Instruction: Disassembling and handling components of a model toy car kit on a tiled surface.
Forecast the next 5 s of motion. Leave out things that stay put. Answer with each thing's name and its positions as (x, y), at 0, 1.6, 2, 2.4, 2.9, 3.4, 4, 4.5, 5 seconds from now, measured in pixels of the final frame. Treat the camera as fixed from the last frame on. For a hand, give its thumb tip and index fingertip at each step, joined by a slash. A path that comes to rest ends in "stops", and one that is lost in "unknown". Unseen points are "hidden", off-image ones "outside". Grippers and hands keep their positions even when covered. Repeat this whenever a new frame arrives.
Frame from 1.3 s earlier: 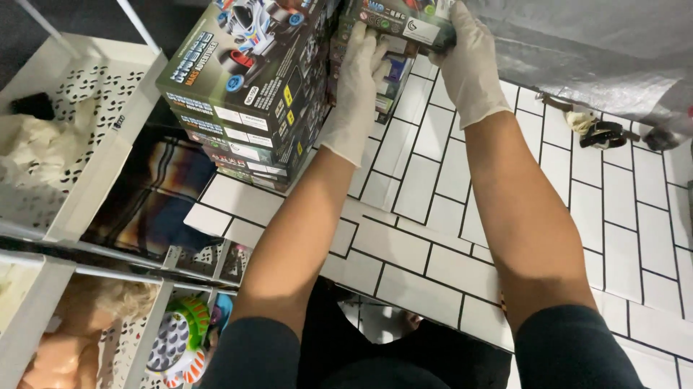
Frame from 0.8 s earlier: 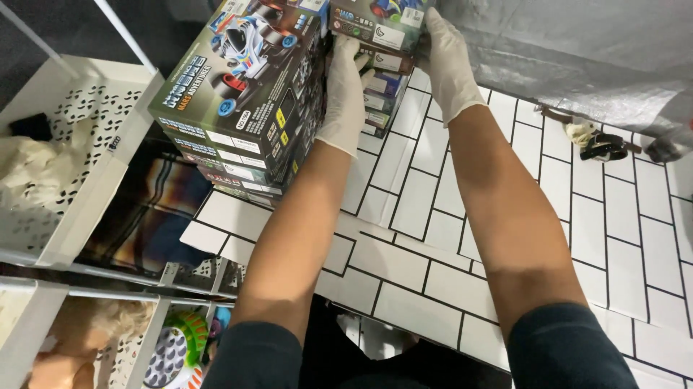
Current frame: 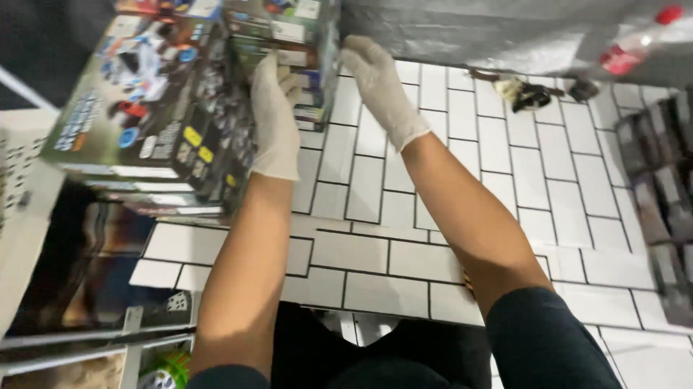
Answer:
grey cardboard tray: hidden outside outside (689, 299) (608, 204) (607, 190) (618, 194) (534, 185) (379, 238)
stack of open kit boxes: hidden outside outside (645, 295) (578, 206) (579, 191) (567, 184) stops
blue toy car body: hidden outside outside (640, 293) (570, 212) (573, 203) (585, 209) (524, 208) (388, 257)
colourful sticker sheet: hidden outside outside (675, 269) (590, 181) (579, 168) (590, 167) (496, 164) (355, 238)
left hand: (270, 58)/(282, 55) (620, 275)/(677, 277) (620, 289)/(648, 290) (607, 265)/(578, 228) (521, 211)/(512, 180) (518, 168)/(494, 154) (528, 171)/(534, 176) (454, 205)/(453, 188) (344, 276)/(333, 261)

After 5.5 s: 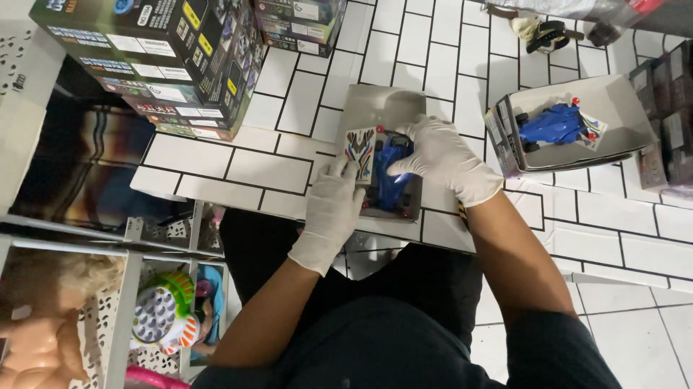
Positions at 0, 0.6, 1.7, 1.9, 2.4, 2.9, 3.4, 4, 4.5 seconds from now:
blue toy car body: (391, 173) (436, 137) (372, 132) (368, 132) (367, 127) (377, 136) (375, 150) (368, 153) (374, 160)
colourful sticker sheet: (358, 155) (364, 162) (373, 186) stops
small red roller: hidden (391, 108) (389, 92) (383, 93) (383, 89) (399, 97) (403, 118) hidden hidden
small red roller: hidden (384, 157) (344, 94) (338, 94) (342, 87) (356, 94) (372, 104) (361, 109) (374, 121)
small red roller: hidden (487, 115) (401, 175) (398, 175) (389, 172) stops
left hand: (361, 193)/(357, 168) (377, 179)/(367, 157) (381, 137)/(363, 127) (377, 138)/(358, 128) (377, 136)/(358, 123) (391, 150)/(370, 133) (387, 163)/(369, 139) (382, 166)/(369, 147) (385, 176)/(370, 157)
right hand: (388, 174)/(398, 132) (454, 132)/(464, 123) (393, 179)/(392, 172) (392, 179)/(393, 174) (399, 176)/(399, 166) (417, 131)/(417, 127) (404, 116)/(405, 122) (403, 126)/(400, 121) (386, 122)/(385, 115)

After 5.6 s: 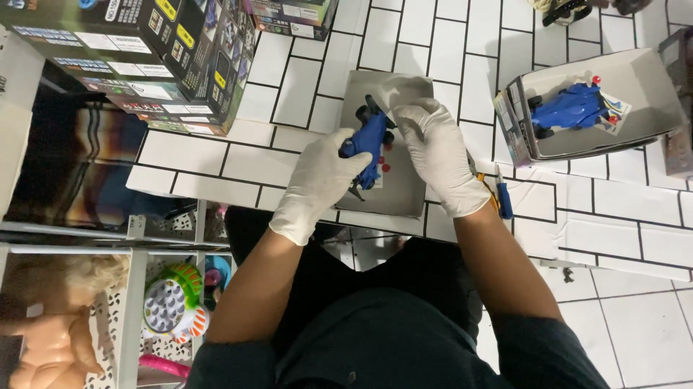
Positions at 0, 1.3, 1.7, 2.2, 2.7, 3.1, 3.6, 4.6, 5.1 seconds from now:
blue toy car body: (367, 146) (366, 119) (357, 128) (357, 132) (357, 131) (351, 127) (370, 134) (390, 111) (390, 111)
left hand: (380, 157)/(363, 134) (394, 110)/(357, 106) (376, 127)/(345, 113) (375, 128)/(341, 121) (375, 124)/(337, 122) (374, 121)/(333, 115) (366, 110)/(350, 104) (383, 152)/(376, 130) (381, 163)/(391, 161)
right hand: (402, 125)/(393, 115) (388, 170)/(394, 165) (400, 165)/(405, 139) (390, 166)/(399, 157) (391, 162)/(394, 156) (393, 160)/(394, 156) (373, 180)/(390, 130) (391, 157)/(387, 143) (386, 158)/(385, 146)

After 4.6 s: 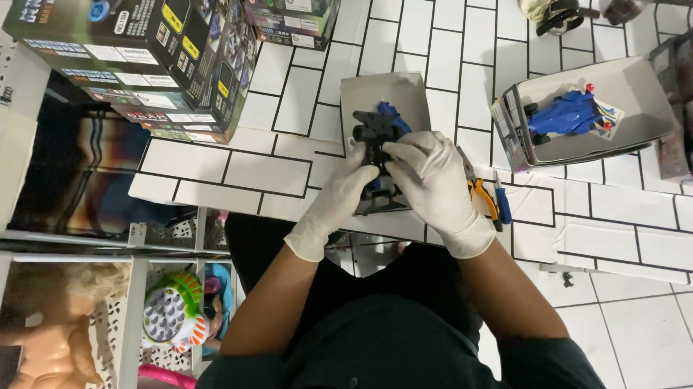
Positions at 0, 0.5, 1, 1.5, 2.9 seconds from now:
left hand: (383, 159)/(375, 137) (380, 169)/(391, 167) (368, 159)/(364, 144) (376, 165)/(383, 169) (362, 150)/(371, 140)
right hand: (391, 163)/(386, 150) (386, 165)/(384, 152) (397, 147)/(392, 133) (383, 145)/(379, 130) (369, 134)/(369, 135)

